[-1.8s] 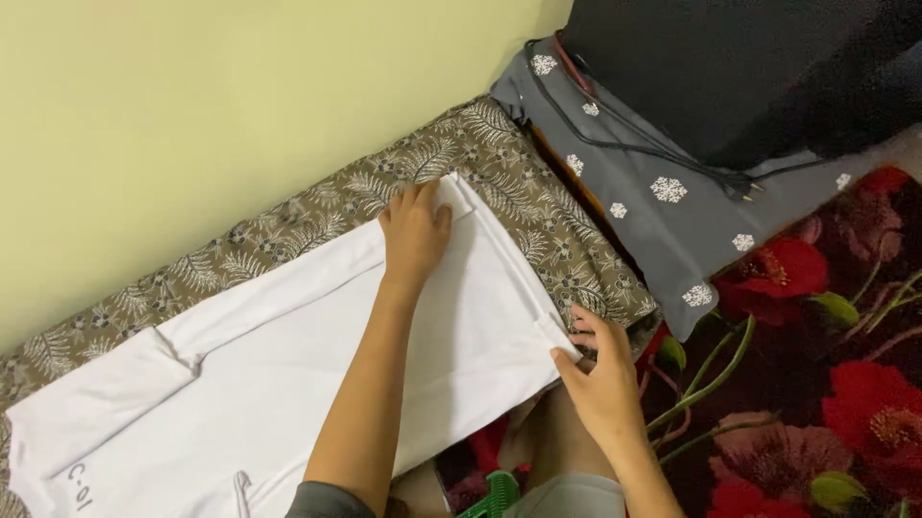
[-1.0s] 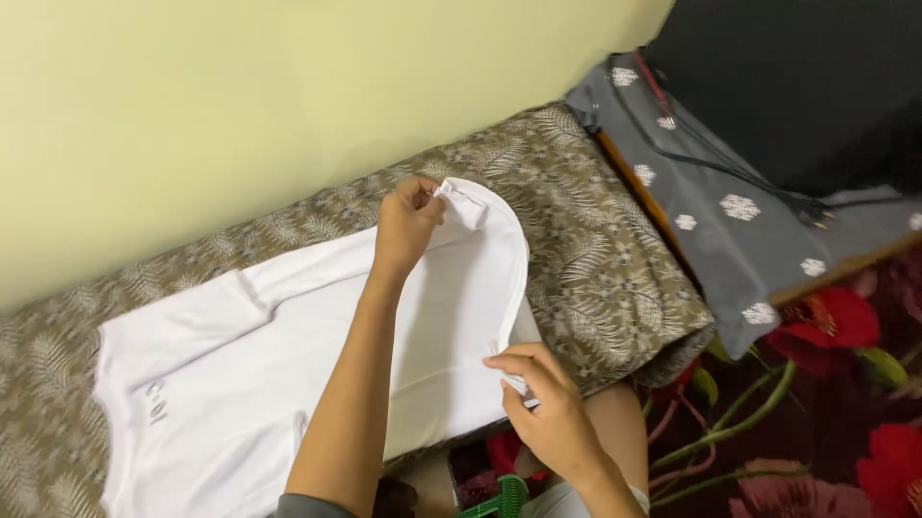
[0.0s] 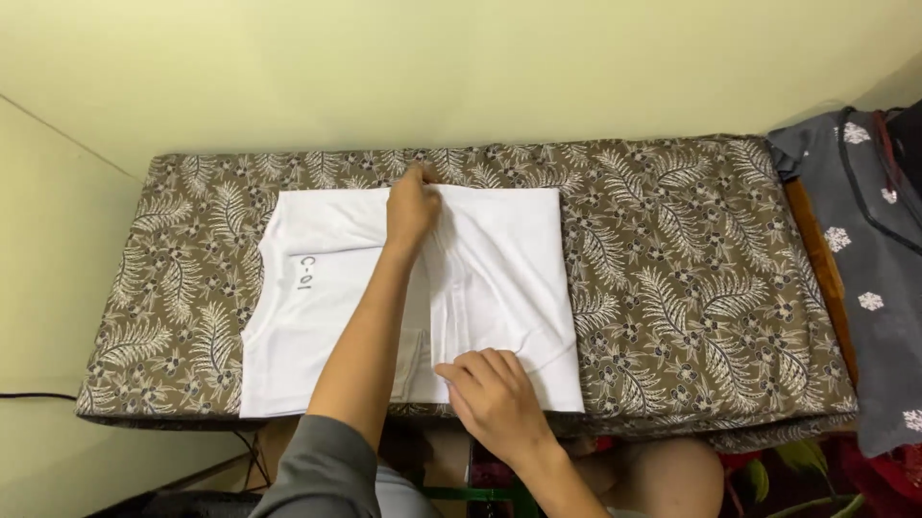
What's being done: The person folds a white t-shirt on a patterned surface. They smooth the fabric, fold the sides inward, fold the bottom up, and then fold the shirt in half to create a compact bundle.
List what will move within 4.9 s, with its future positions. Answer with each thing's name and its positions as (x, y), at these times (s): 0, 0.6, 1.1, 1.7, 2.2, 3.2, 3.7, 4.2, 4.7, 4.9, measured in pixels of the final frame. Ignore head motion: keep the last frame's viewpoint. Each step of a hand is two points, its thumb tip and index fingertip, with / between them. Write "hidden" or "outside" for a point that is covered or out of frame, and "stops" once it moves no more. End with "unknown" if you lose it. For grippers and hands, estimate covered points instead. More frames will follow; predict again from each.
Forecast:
left hand: (428, 200)/(436, 182) (443, 304)/(417, 320) (438, 325)/(421, 330) (439, 359)/(422, 373) (435, 385)/(418, 395) (436, 388)/(415, 357) (433, 381)/(411, 359) (426, 386)/(414, 365) (515, 407)/(514, 352) (487, 412)/(486, 356)
right hand: (456, 383)/(440, 368) (564, 390)/(559, 377) (571, 395)/(587, 360) (571, 394)/(591, 358) (568, 404)/(590, 362) (575, 403)/(570, 394) (570, 381)/(587, 354) (560, 388)/(578, 357) (540, 407)/(540, 373) (561, 403)/(555, 390)

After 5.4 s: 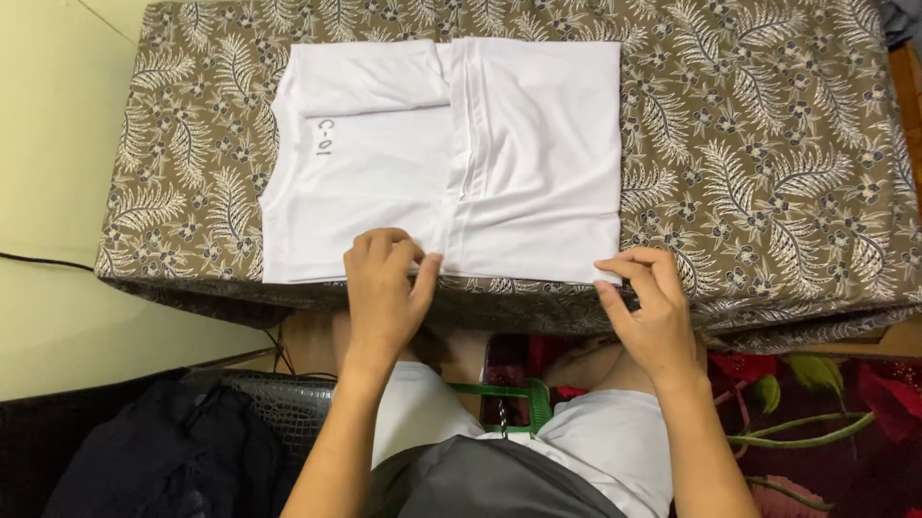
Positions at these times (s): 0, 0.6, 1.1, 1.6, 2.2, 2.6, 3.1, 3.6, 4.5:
white t-shirt: (447, 161) (447, 170) (441, 168) (440, 168) (433, 183) (440, 178) stops
left hand: (445, 257)/(423, 266) (453, 235)/(433, 250) (479, 181)/(466, 186) (459, 133)/(448, 151) (464, 91)/(442, 94) (448, 91)/(442, 99) (459, 75)/(448, 80) (463, 69)/(456, 61) (436, 63)/(430, 61)
right hand: (599, 280)/(596, 262) (602, 218)/(590, 205) (543, 190)/(557, 152) (556, 153)/(560, 117) (584, 69)/(585, 63) (593, 63)/(596, 66) (590, 57)/(594, 59) (584, 65)/(594, 59) (615, 43)/(611, 47)

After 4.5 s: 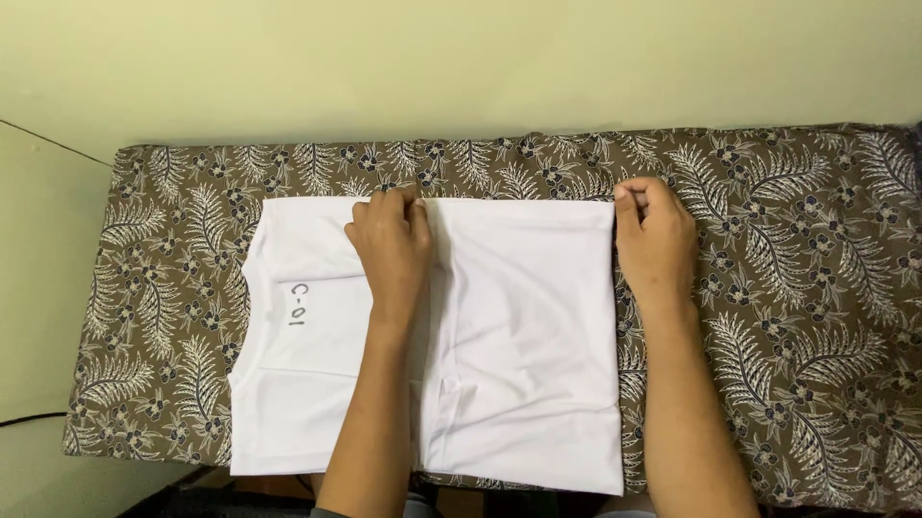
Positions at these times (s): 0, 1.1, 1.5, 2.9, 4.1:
left hand: (424, 205)/(417, 205) (601, 207)/(593, 198) (573, 200)/(564, 194) (458, 216)/(445, 204) (438, 240)/(450, 224)
right hand: (628, 194)/(623, 194) (604, 243)/(625, 206) (615, 224)/(623, 198) (600, 210)/(604, 201) (624, 201)/(617, 192)

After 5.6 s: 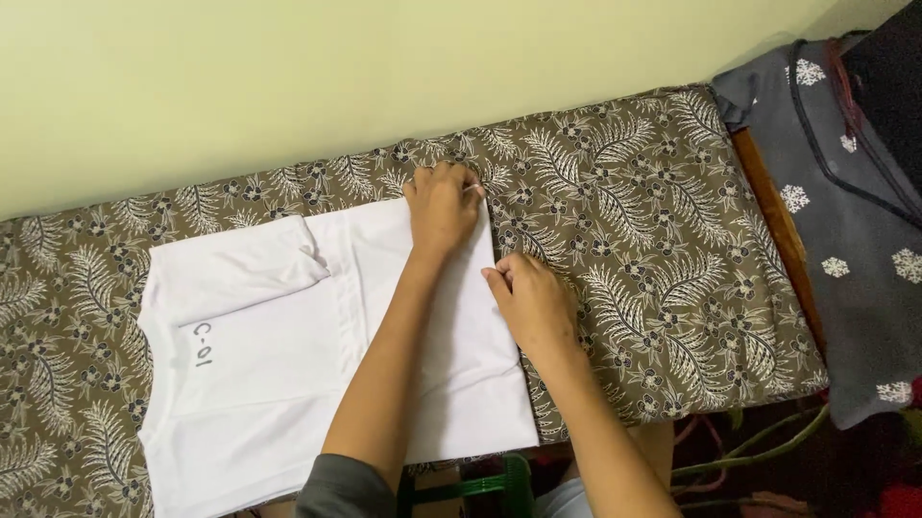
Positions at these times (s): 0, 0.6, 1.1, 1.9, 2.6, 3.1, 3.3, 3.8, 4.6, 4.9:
white t-shirt: (331, 353) (334, 348) (334, 350) (326, 367) (325, 387) (325, 380) (322, 392) (329, 380) (327, 366) (323, 368)
left hand: (482, 193)/(474, 189) (488, 195)/(482, 192) (449, 210)/(448, 199) (496, 343)/(496, 334) (335, 476)/(325, 491) (360, 471)/(341, 481) (368, 457)/(337, 469) (366, 426)/(349, 446) (361, 371)/(340, 385) (352, 322)/(336, 330)
right hand: (490, 276)/(503, 275) (496, 275)/(505, 273) (526, 314)/(524, 321) (523, 439)/(536, 412) (530, 471)/(521, 433) (524, 450)/(522, 436) (508, 435)/(507, 416) (455, 434)/(478, 368) (459, 387)/(467, 337) (432, 370)/(456, 307)

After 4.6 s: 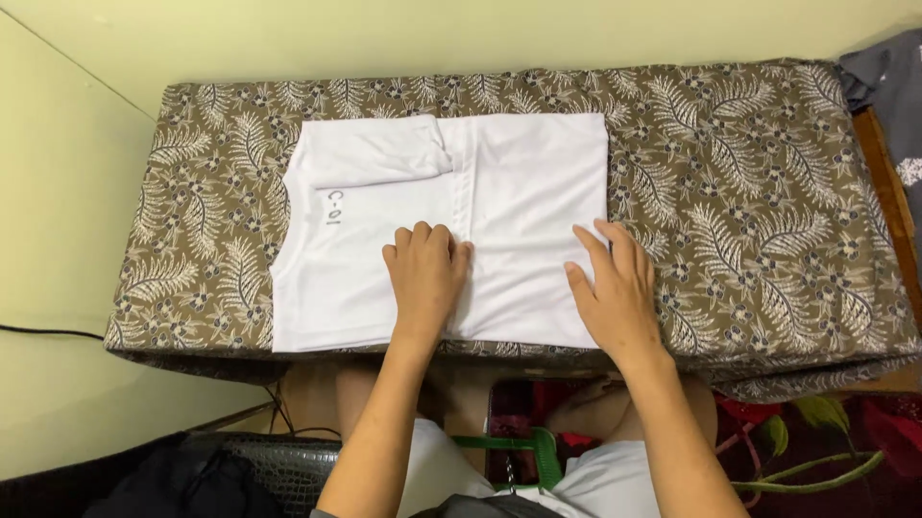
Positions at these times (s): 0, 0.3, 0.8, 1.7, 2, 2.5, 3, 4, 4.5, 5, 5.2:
white t-shirt: (447, 230) (437, 239) (442, 250) (438, 235) (438, 247) (440, 241) (441, 237) (437, 243) (452, 246) (441, 241) (443, 247)
left hand: (470, 247)/(449, 255) (467, 207)/(453, 211) (462, 144)/(452, 154) (516, 159)/(499, 120) (460, 147)/(453, 119) (462, 126)/(457, 122) (501, 147)/(498, 111) (454, 140)/(444, 137) (444, 179)/(439, 198) (457, 237)/(446, 239) (456, 241)/(439, 240)
right hand: (563, 265)/(575, 228) (534, 254)/(564, 208) (593, 134)/(589, 125) (532, 165)/(557, 122) (579, 144)/(589, 119) (595, 132)/(596, 130) (548, 144)/(556, 117) (562, 151)/(578, 125) (586, 163)/(596, 136) (588, 289)/(613, 254) (595, 301)/(619, 265)

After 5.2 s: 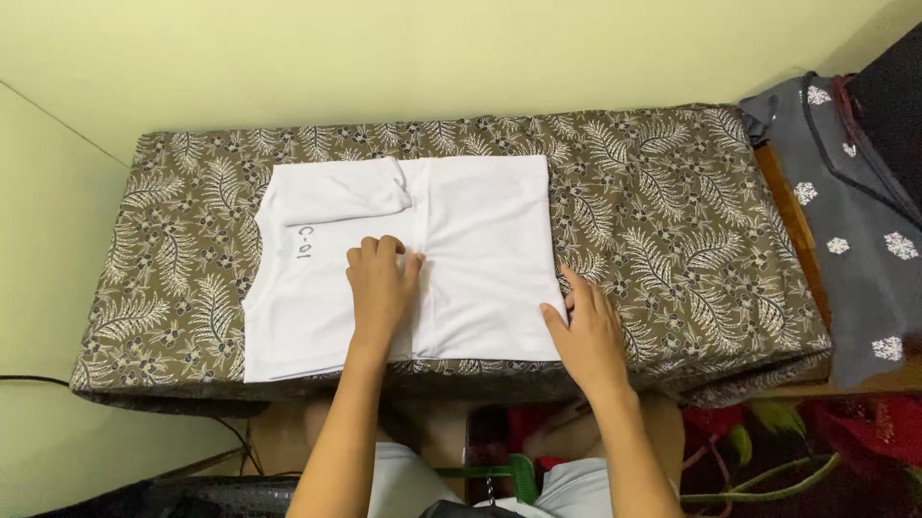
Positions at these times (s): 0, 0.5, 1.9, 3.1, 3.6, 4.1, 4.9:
left hand: (419, 258)/(404, 258) (439, 329)/(420, 335) (553, 246)/(551, 246) (442, 329)/(429, 305) (436, 345)/(440, 302) (427, 307)/(417, 315) (437, 330)/(431, 321)
right hand: (545, 305)/(565, 272) (559, 344)/(572, 304) (570, 324)/(576, 301) (553, 333)/(563, 298) (534, 333)/(545, 292) (559, 335)/(557, 328) (559, 329)/(554, 324)

